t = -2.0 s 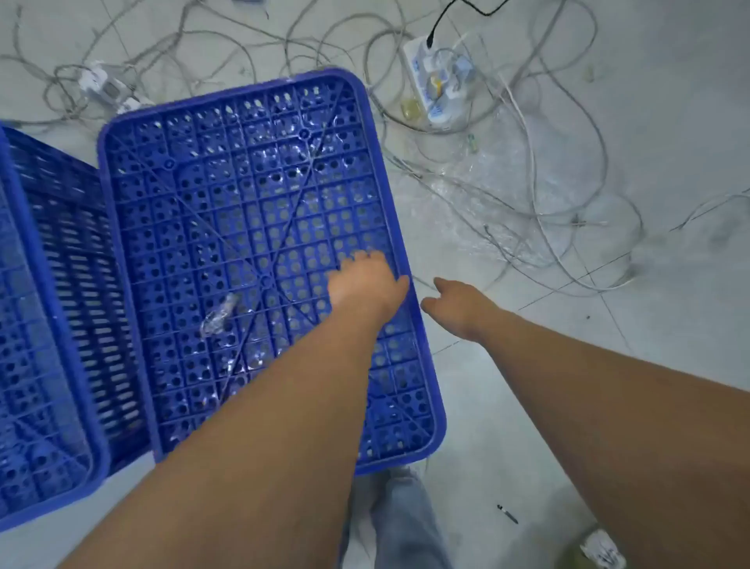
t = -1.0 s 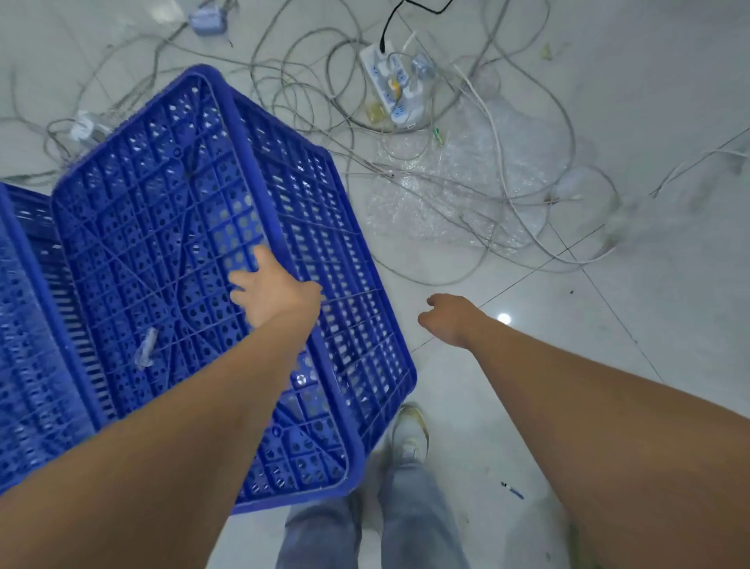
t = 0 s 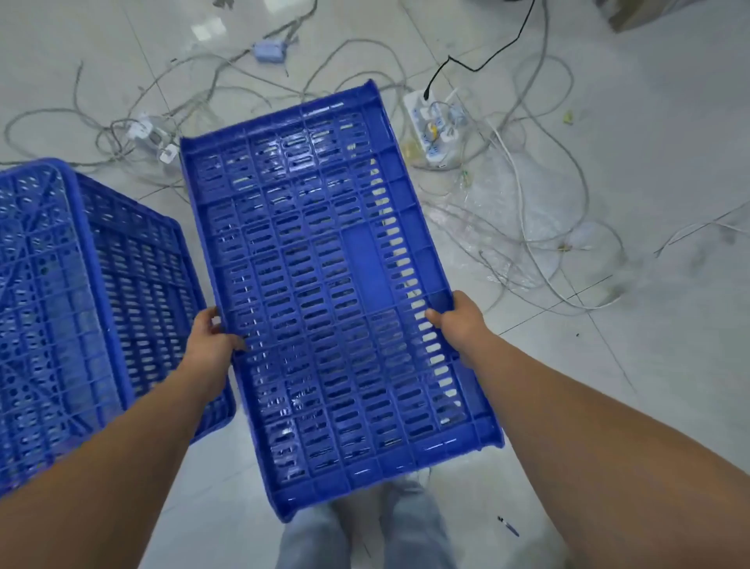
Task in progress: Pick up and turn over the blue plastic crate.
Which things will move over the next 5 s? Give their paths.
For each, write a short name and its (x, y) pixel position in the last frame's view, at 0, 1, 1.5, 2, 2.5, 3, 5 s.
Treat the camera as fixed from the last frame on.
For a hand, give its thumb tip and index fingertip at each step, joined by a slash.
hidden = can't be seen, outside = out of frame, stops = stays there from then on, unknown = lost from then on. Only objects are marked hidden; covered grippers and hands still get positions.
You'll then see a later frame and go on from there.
dark blue plastic crate: (337, 299) (334, 275) (331, 280) (304, 275) (309, 295) (315, 308) (330, 306)
left hand: (241, 346)/(216, 308) (346, 286)/(314, 256) (446, 282)/(389, 249) (394, 289)/(344, 257) (281, 320)/(249, 297) (261, 381)/(239, 351) (204, 260)/(163, 237)
right hand: (428, 310)/(434, 304) (452, 266)/(445, 298) (450, 318)/(440, 341) (450, 340)/(438, 352) (448, 353)/(447, 361) (453, 390)/(477, 386) unknown

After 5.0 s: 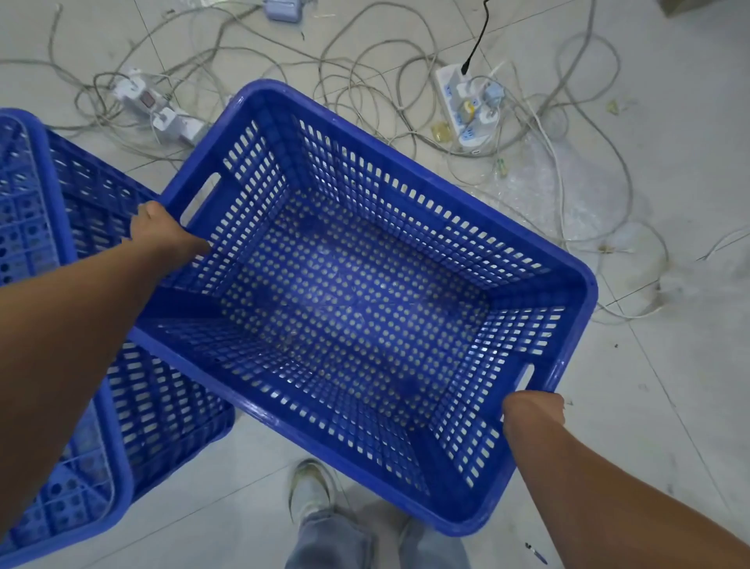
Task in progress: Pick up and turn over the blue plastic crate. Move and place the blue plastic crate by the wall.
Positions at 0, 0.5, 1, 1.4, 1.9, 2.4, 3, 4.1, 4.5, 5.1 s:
dark blue plastic crate: (357, 307) (373, 310) (378, 341) (388, 345) (390, 358) (395, 394) hidden hidden hidden hidden
left hand: (209, 248)/(158, 216) (201, 282)/(153, 264) (193, 354)/(155, 356) (201, 380)/(169, 384) (193, 352)/(166, 372) outside unknown

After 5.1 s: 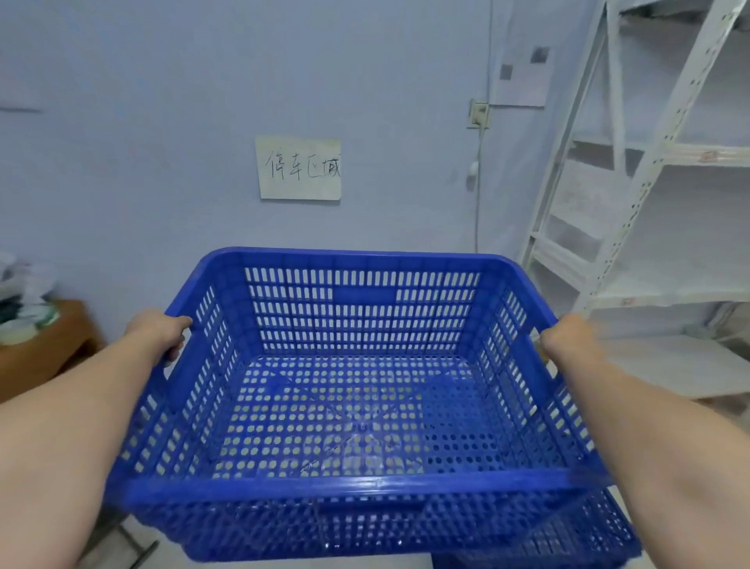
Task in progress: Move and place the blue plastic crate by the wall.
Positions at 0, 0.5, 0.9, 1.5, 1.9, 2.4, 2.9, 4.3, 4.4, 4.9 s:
dark blue plastic crate: (361, 399) (305, 309) (326, 289) (339, 284) (324, 314) (326, 355) (326, 380) (326, 389) (326, 389) (335, 359)
left hand: (186, 325)/(176, 341) (187, 283)/(179, 291) (222, 276)/(217, 283) (245, 294)/(242, 300) (246, 326)/(244, 329) (254, 371)/(252, 378) (257, 395)/(255, 398) (270, 397)/(263, 406) (271, 398)/(263, 406) (308, 360)/(304, 361)
right hand: (553, 340)/(555, 338) (458, 293)/(462, 298) (452, 276)/(455, 281) (428, 284)/(433, 286) (412, 321)/(418, 325) (402, 359)/(408, 363) (395, 384)/(402, 387) (387, 390)/(394, 393) (385, 390)/(392, 394) (361, 364)/(364, 354)

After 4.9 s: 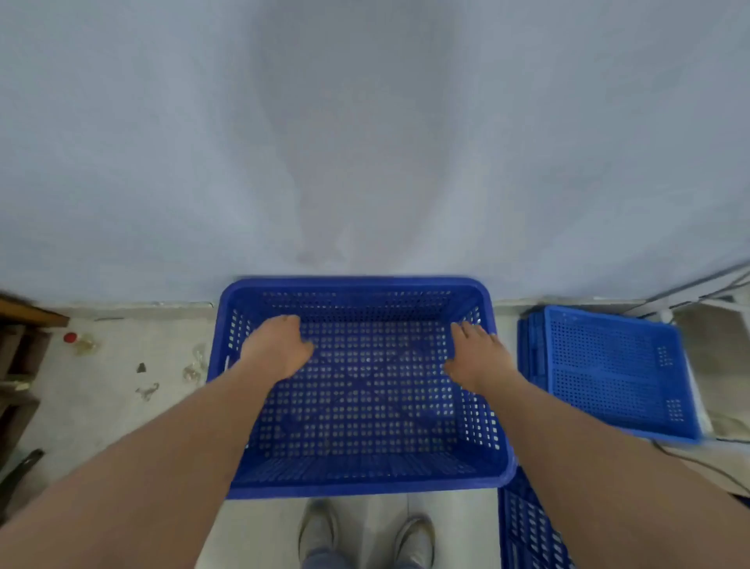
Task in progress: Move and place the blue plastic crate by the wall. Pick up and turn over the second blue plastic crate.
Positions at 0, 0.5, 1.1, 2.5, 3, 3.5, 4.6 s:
right hand: (450, 355)/(455, 315) outside unknown

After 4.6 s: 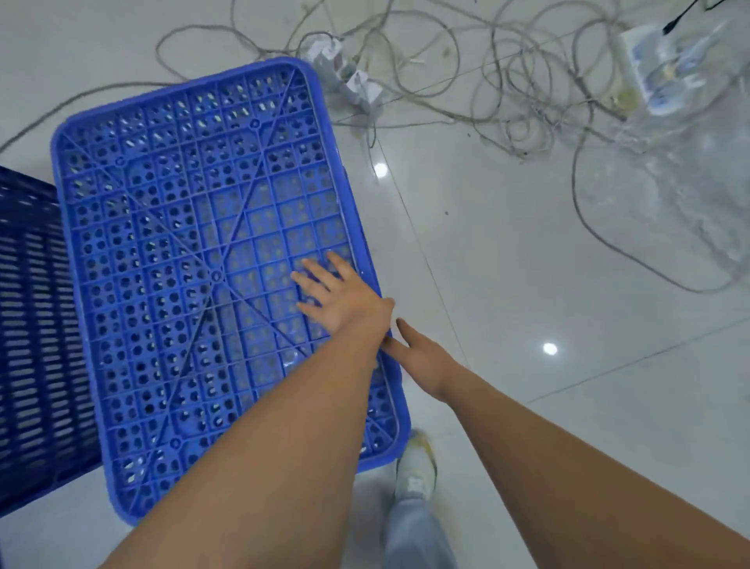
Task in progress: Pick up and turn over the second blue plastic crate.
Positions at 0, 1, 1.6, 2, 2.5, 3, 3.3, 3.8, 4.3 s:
bright blue plastic crate: (223, 282) (176, 317) (100, 355) (164, 336) (195, 312) (168, 320) (178, 317) (190, 312) (102, 354)
left hand: (390, 298)/(325, 251) (218, 361)/(176, 307) outside (71, 426)/(81, 356) (110, 396)/(132, 335) (179, 363)/(142, 311) (340, 293)/(257, 274) (387, 298)/(275, 276) (253, 342)/(155, 299)
right hand: (375, 333)/(385, 319) (394, 328)/(423, 323) (287, 327)/(303, 338) (333, 299)/(365, 308) (378, 340)/(367, 342) (368, 325)/(369, 332) (390, 351)/(362, 373) (379, 378)/(339, 415) (365, 395)/(356, 408)

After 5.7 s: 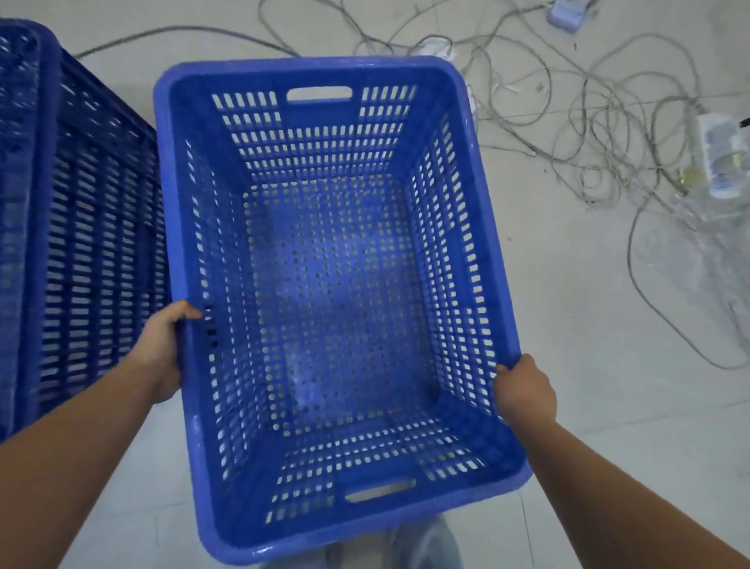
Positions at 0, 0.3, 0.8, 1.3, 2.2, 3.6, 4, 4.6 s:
bright blue plastic crate: (340, 305) (332, 291) (335, 295) (339, 300) (367, 302) (370, 302) (372, 308) (372, 308)
left hand: (206, 314)/(222, 309) (196, 292)/(176, 297) (191, 321)/(186, 331) (239, 383)/(241, 386) (328, 422)/(319, 424) (171, 293)/(127, 286) (168, 349)/(136, 360) (171, 312)/(139, 305)
right hand: (506, 367)/(513, 370) (484, 374)/(492, 375) (488, 375)/(497, 375) (510, 293)/(519, 292) (495, 236)/(518, 195) (554, 327)/(590, 316) (558, 289)/(584, 272) (560, 289)/(583, 289)

